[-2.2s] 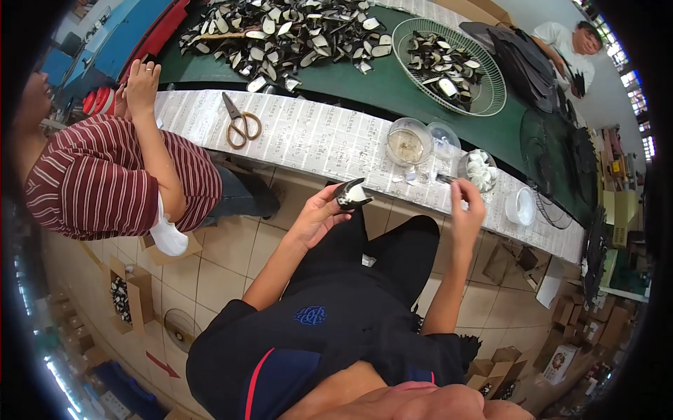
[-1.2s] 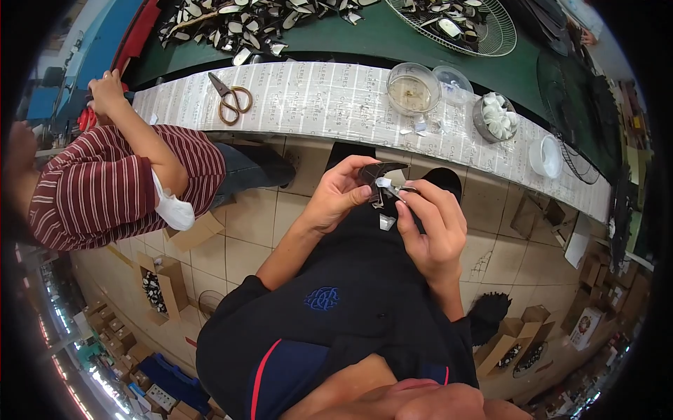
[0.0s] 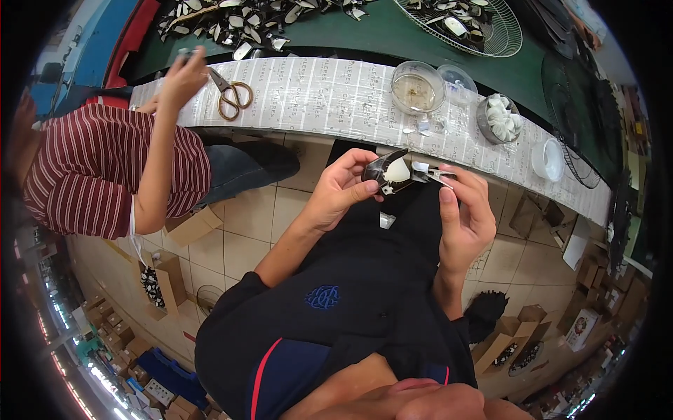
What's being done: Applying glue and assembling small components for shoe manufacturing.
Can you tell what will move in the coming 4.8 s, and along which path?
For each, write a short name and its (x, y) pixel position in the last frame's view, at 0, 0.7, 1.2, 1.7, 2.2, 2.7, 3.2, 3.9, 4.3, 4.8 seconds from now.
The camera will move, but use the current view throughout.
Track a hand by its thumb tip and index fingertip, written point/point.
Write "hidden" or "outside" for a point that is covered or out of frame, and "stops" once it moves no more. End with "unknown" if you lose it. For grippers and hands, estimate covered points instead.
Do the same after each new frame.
black shoe heel with white top: (389, 171) (398, 184) (403, 182) (405, 180) stops
metal clip with white pad: (432, 172) (412, 178) (432, 166) (435, 166) (459, 173) (427, 184) (427, 185) (456, 180) (445, 180) (453, 174)
left hand: (375, 186)/(379, 159) (389, 193)/(391, 171) (390, 193)/(392, 169) (391, 190)/(392, 169) (390, 184)/(391, 165) (391, 185)/(391, 167) (393, 183)/(394, 165) (395, 182)/(399, 167) (391, 181)/(396, 166) (390, 181)/(394, 168)
right hand: (439, 189)/(444, 179) (419, 194)/(425, 184) (433, 185)/(441, 175) (440, 184)/(448, 174) (461, 190)/(469, 181) (431, 199)/(441, 193) (431, 199)/(440, 193) (461, 194)/(469, 187) (445, 193)/(454, 188) (453, 188)/(462, 183)

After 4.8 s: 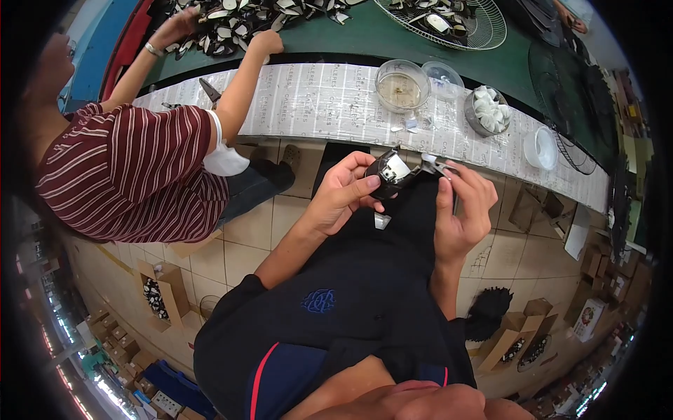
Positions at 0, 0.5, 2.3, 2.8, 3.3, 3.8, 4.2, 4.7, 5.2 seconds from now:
black shoe heel with white top: (390, 172) (394, 172) (393, 175) (394, 171) (377, 158) (414, 167) (404, 167) (414, 182) (408, 180)
metal clip with white pad: (437, 166) (443, 165) (444, 172) (430, 171) (458, 185) (445, 191) (451, 191) (453, 187) (431, 183)
left hand: (375, 178)/(379, 164) (377, 175)/(381, 163) (377, 178)/(381, 166) (378, 174)/(381, 163) (365, 164)/(369, 155) (402, 170)/(406, 163) (388, 172)/(392, 164) (398, 183)/(399, 182) (397, 181)/(395, 181)
right hand: (439, 180)/(448, 173) (447, 178)/(454, 173) (450, 186)/(457, 181) (441, 182)/(446, 177) (471, 192)/(464, 188) (452, 201)/(446, 196) (465, 198)/(459, 196) (458, 202)/(462, 201) (441, 198)/(448, 196)

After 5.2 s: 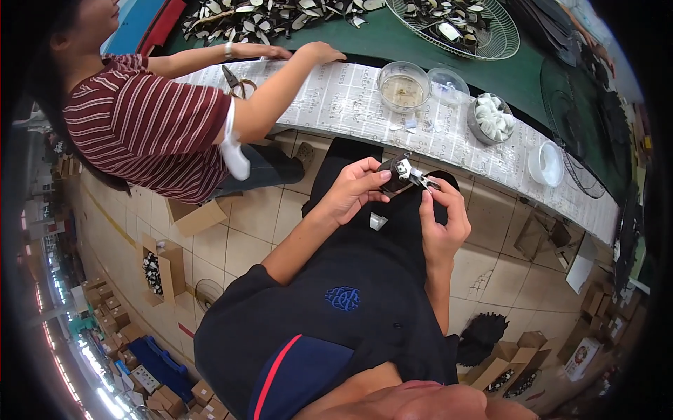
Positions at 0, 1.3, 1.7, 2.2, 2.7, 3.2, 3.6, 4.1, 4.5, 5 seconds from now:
metal clip with white pad: (417, 177) (416, 181) (464, 183) (472, 216) (450, 171) (451, 114) (451, 111) stops
left hand: (385, 174)/(384, 174) (389, 175)/(388, 177) (395, 184)/(393, 176) (422, 46)/(392, 5) (353, 104)/(355, 109) (358, 92)/(364, 98) (375, 78)/(381, 79) (364, 18)/(354, 14) (359, 16)/(348, 14) (345, 16)/(337, 13)
right hand: (427, 194)/(433, 192) (426, 195)/(433, 191) (468, 197)/(473, 196) (476, 227)/(476, 225) (460, 178)/(458, 174) (462, 117)/(455, 110) (462, 116)/(456, 109) (457, 112)/(452, 110) stops

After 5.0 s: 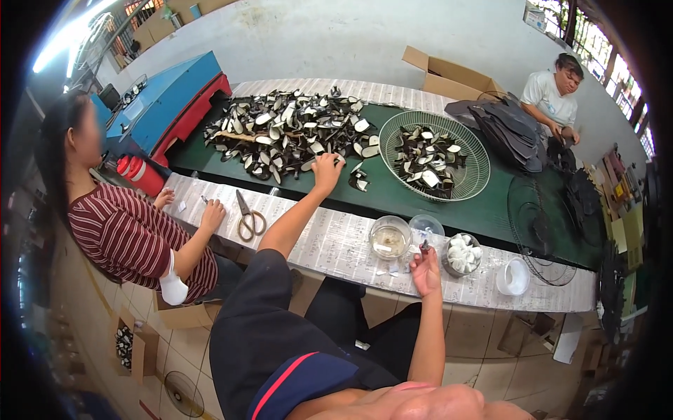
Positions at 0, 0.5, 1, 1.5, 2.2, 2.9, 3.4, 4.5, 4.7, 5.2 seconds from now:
metal clip with white pad: (425, 248) (424, 248) (423, 246) (421, 246) (427, 248) (423, 257) (421, 257) (362, 313) (362, 315) (373, 318)
black shoe heel with white top: hidden hidden hidden (315, 242) (321, 240) (304, 312) (366, 266) (352, 306) stops
left hand: (343, 162)/(337, 158) (360, 183)/(356, 172) (344, 176)/(337, 171) (315, 234)/(316, 236) (313, 232)/(323, 238) (291, 312)/(301, 308) (356, 266)/(364, 262) (342, 315)/(349, 299) stops
right hand: (434, 250)/(428, 247) (433, 250)/(428, 249) (432, 249)/(428, 247) (430, 249)/(427, 247) (436, 251)/(431, 249) (433, 260)/(429, 258) (431, 262)/(427, 259) (367, 324)/(373, 317) (366, 326)/(371, 319) (377, 329)/(383, 322)

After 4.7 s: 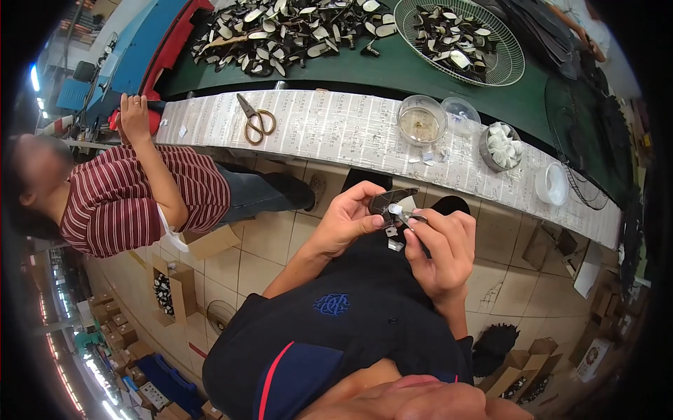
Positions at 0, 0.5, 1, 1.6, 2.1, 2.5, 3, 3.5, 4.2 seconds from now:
metal clip with white pad: (405, 215) (418, 219) (422, 207) (417, 205) (413, 208) (430, 201) (428, 200) (440, 208) (424, 209)
left hand: (382, 220)/(388, 196) (380, 213)/(386, 193) (383, 210)/(382, 199) (384, 214)/(384, 204) (383, 213)/(382, 204) (382, 211)/(381, 205) (382, 212)/(382, 204) (380, 212)/(388, 198) (385, 222)/(384, 213)
right hand: (411, 229)/(417, 221) (423, 233)/(431, 225) (426, 224)/(437, 224) (419, 222)/(429, 220) (418, 223)/(429, 222) (431, 217)/(443, 218) (427, 216)/(437, 216) (440, 224)/(452, 224) (423, 227)/(433, 225)

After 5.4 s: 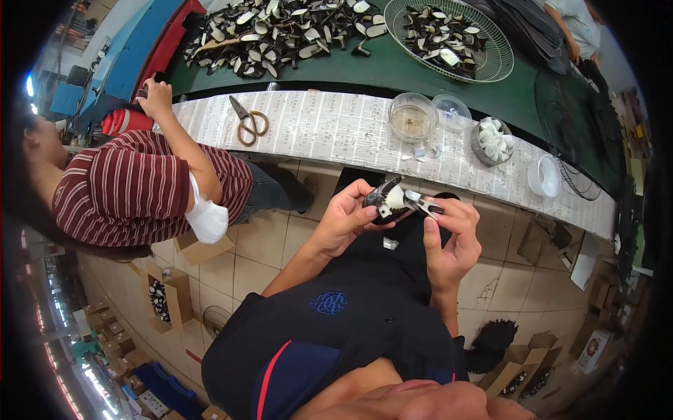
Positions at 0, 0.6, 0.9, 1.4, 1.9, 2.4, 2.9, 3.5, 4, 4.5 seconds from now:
metal clip with white pad: (423, 203) (407, 205) (428, 196) (407, 203) (428, 197) (413, 203) (421, 204) (438, 194) (437, 195) (483, 224)
black shoe heel with white top: (387, 201) (384, 198) (385, 196) (386, 198) (387, 198) (385, 198) (389, 198) (393, 200) (390, 193) (392, 26)
left hand: (377, 209)/(375, 201) (374, 205)/(370, 199) (372, 198)/(371, 197) (374, 199)/(372, 199) (375, 197)/(374, 197) (372, 199)/(374, 197) (376, 201)/(378, 199) (377, 202)/(379, 200) (376, 195)/(377, 194) (403, 35)/(395, 17)
right hand: (425, 218)/(436, 217) (411, 219)/(422, 218) (429, 212)/(439, 211) (410, 217)/(421, 215) (429, 213)/(442, 211) (417, 216)/(427, 215) (425, 217)/(435, 216) (439, 209)/(449, 208) (441, 208)/(450, 206) (489, 237)/(492, 235)

